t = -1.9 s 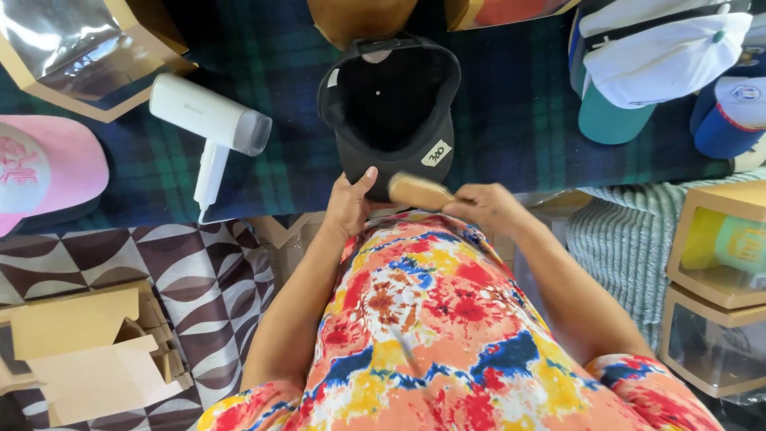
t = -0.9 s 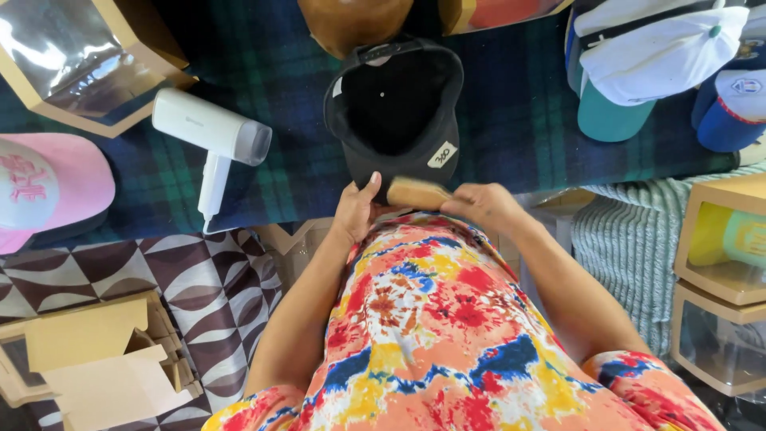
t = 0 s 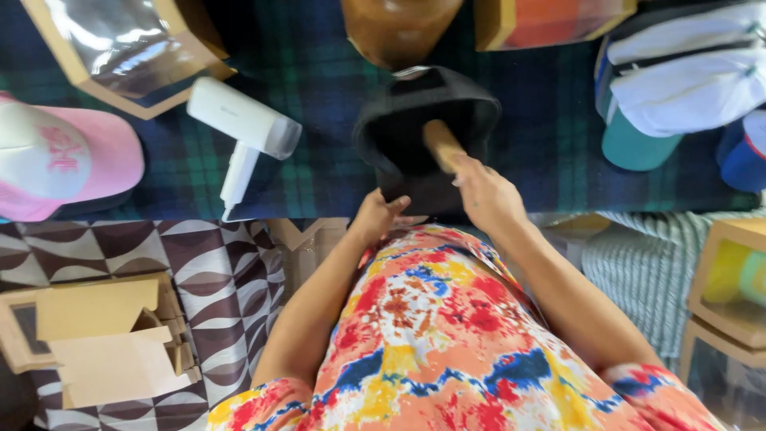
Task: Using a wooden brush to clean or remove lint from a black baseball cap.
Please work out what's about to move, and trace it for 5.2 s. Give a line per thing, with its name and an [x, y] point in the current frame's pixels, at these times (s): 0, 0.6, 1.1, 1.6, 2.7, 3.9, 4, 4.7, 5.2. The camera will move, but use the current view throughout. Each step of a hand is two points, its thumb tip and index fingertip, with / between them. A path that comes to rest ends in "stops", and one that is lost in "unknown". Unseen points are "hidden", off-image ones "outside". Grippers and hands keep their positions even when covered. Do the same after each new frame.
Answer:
black baseball cap: [426, 135] [453, 145] [455, 140] [452, 146] [450, 144] [444, 141] [450, 148] [433, 126] [425, 137]
wooden brush: [448, 151] [479, 152] [424, 169] [481, 157] [489, 141] [451, 166] [472, 148] [436, 157] [442, 132]
left hand: [415, 198]/[409, 189] [412, 196]/[413, 189] [411, 199]/[413, 193] [409, 195]/[411, 193] [401, 184]/[397, 189] [399, 175]/[390, 176] [400, 175]/[390, 179] [386, 191]/[380, 176] [386, 200]/[385, 186]
right hand: [451, 178]/[447, 160] [481, 174]/[482, 162] [453, 185]/[449, 171] [488, 176]/[488, 164] [491, 170]/[494, 161] [473, 183]/[470, 173] [471, 175]/[476, 167] [457, 179]/[455, 167] [459, 167]/[462, 150]

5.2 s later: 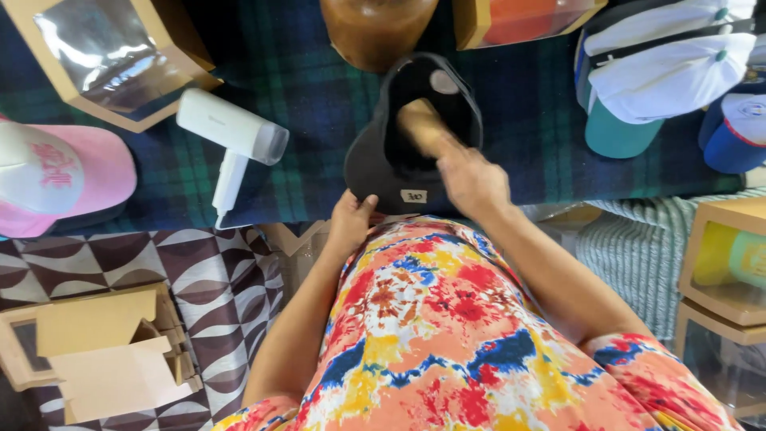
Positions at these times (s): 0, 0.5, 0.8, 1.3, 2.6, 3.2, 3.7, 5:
wooden brush: [427, 131] [452, 113] [435, 139] [426, 158] [443, 159] [465, 141] stops
left hand: [376, 200]/[375, 185] [371, 196]/[365, 186] [371, 190]/[358, 197] [358, 185]/[346, 182] [362, 182]/[348, 177] [366, 180]/[345, 168] stops
right hand: [446, 163]/[448, 147] [458, 146]/[463, 135] [455, 168]/[463, 166] [444, 184]/[450, 186] [448, 188]/[458, 200] [460, 167]/[470, 180] stops

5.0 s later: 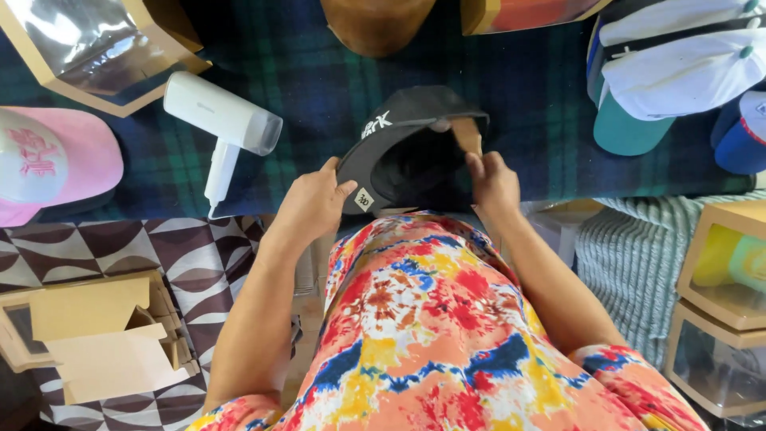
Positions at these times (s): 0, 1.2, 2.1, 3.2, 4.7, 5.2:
black baseball cap: [413, 147] [405, 148] [414, 119] [431, 103] [441, 122] [445, 131]
wooden brush: [468, 140] [464, 137] [446, 137] [431, 151] [416, 189] [444, 187]
left hand: [358, 183]/[342, 165] [341, 168]/[326, 143] [374, 144]/[370, 138] [404, 111]/[393, 102] [414, 122]/[405, 117] [417, 127]/[409, 126]
right hand: [459, 168]/[473, 175] [465, 159]/[484, 166] [453, 171]/[464, 173] [445, 183]/[455, 178] [438, 197]/[451, 192] [465, 198]/[474, 195]

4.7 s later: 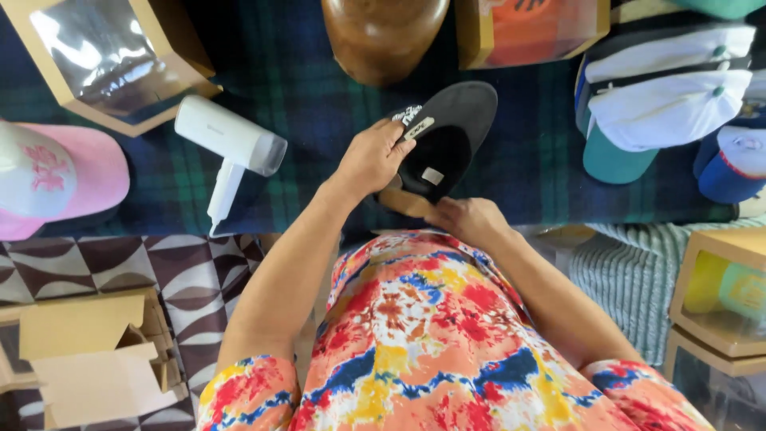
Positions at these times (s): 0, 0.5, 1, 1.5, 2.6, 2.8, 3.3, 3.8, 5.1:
wooden brush: [413, 206] [441, 204] [450, 154] [432, 208] [433, 157] [422, 176] [408, 206] [410, 196] [418, 167]
left hand: [412, 141]/[403, 137] [415, 146]/[407, 145] [415, 140]/[407, 139] [421, 147]/[414, 146] [390, 139]/[374, 146] [388, 134]/[371, 144] [383, 141]/[370, 149] [384, 143]/[370, 152] [407, 132]/[399, 133]
right hand: [434, 213]/[448, 209] [461, 214]/[469, 213] [453, 208]/[451, 190] [451, 216]/[463, 222] [441, 178]/[457, 184] [445, 197]/[460, 196] [428, 199]/[439, 197] [427, 198]/[439, 197] [428, 194]/[442, 190]

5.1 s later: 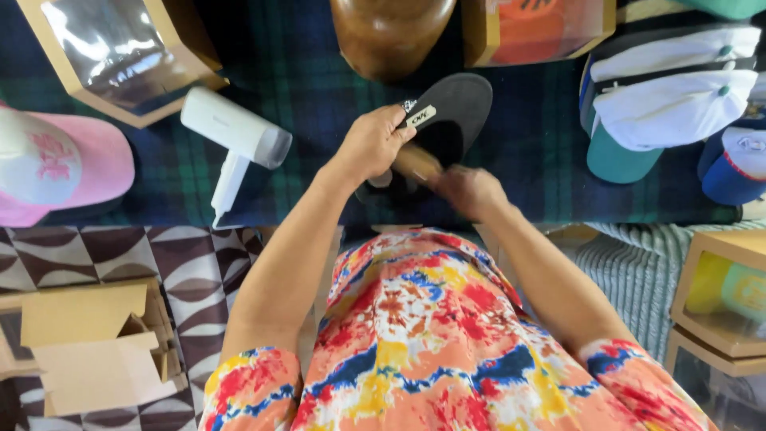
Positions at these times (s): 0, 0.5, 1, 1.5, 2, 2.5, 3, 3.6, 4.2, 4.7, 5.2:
black baseball cap: [431, 134] [452, 153] [449, 139] [418, 150] [416, 162] [425, 162] [427, 158] [429, 165] [428, 163] [428, 162] [424, 171]
wooden brush: [423, 168] [422, 221] [444, 194] [463, 161] [477, 148] [428, 185] [444, 183] [426, 193] [425, 198] [444, 172] [482, 158]
left hand: [414, 131]/[406, 132] [423, 137]/[411, 138] [413, 132]/[406, 133] [373, 191]/[360, 172] [364, 198]/[354, 189] [385, 204]/[378, 195] [385, 204]/[374, 194] [381, 203]/[367, 192] [392, 202]/[373, 189] [383, 206]/[369, 195] [384, 221]/[376, 207]
right hand: [432, 195]/[446, 191] [445, 220]/[458, 216] [462, 203]/[474, 213] [474, 175]/[489, 182] [472, 172]/[483, 181] [439, 190]/[451, 194] [466, 200]/[470, 212] [451, 193]/[457, 200] [443, 200]/[452, 205] [461, 191]/[468, 206] [487, 180]/[498, 188]

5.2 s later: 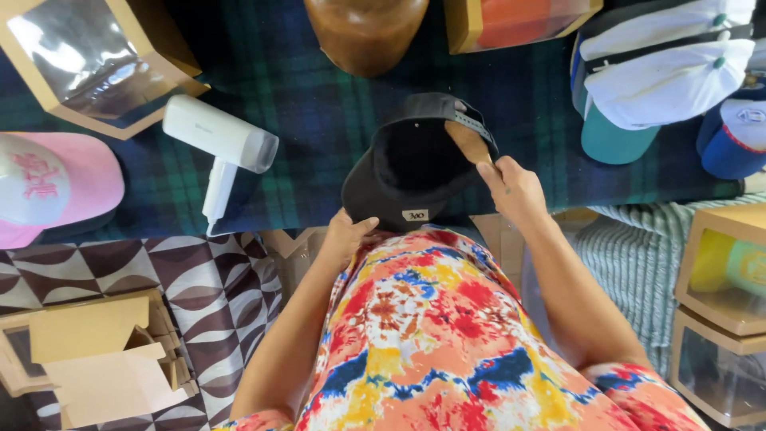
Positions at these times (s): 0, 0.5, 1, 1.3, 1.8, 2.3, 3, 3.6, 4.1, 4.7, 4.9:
black baseball cap: [414, 163] [414, 137] [420, 138] [418, 137] [438, 147] [427, 153] [398, 134] [408, 153] [406, 153] [411, 152] [403, 150]
wooden brush: [473, 146] [442, 129] [413, 169] [402, 169] [426, 148] [441, 154] [454, 130] [428, 160] [413, 176] [456, 158] [432, 151]
left hand: [377, 217]/[368, 202] [390, 191]/[386, 182] [403, 201]/[398, 190] [399, 198]/[395, 189] [402, 201]/[396, 193] [384, 197]/[382, 195] [362, 162]/[340, 133] [361, 201]/[348, 188] [357, 200]/[344, 187] [361, 196]/[346, 183] [355, 189]/[341, 174]
right hand: [479, 168]/[491, 176] [448, 172]/[457, 142] [432, 188]/[431, 167] [429, 188]/[424, 170] [440, 178]/[442, 158] [460, 174]/[457, 161] [465, 159]/[470, 161] [438, 177]/[445, 190] [429, 196]/[439, 203] [461, 193]/[469, 200] [442, 179]/[452, 187]

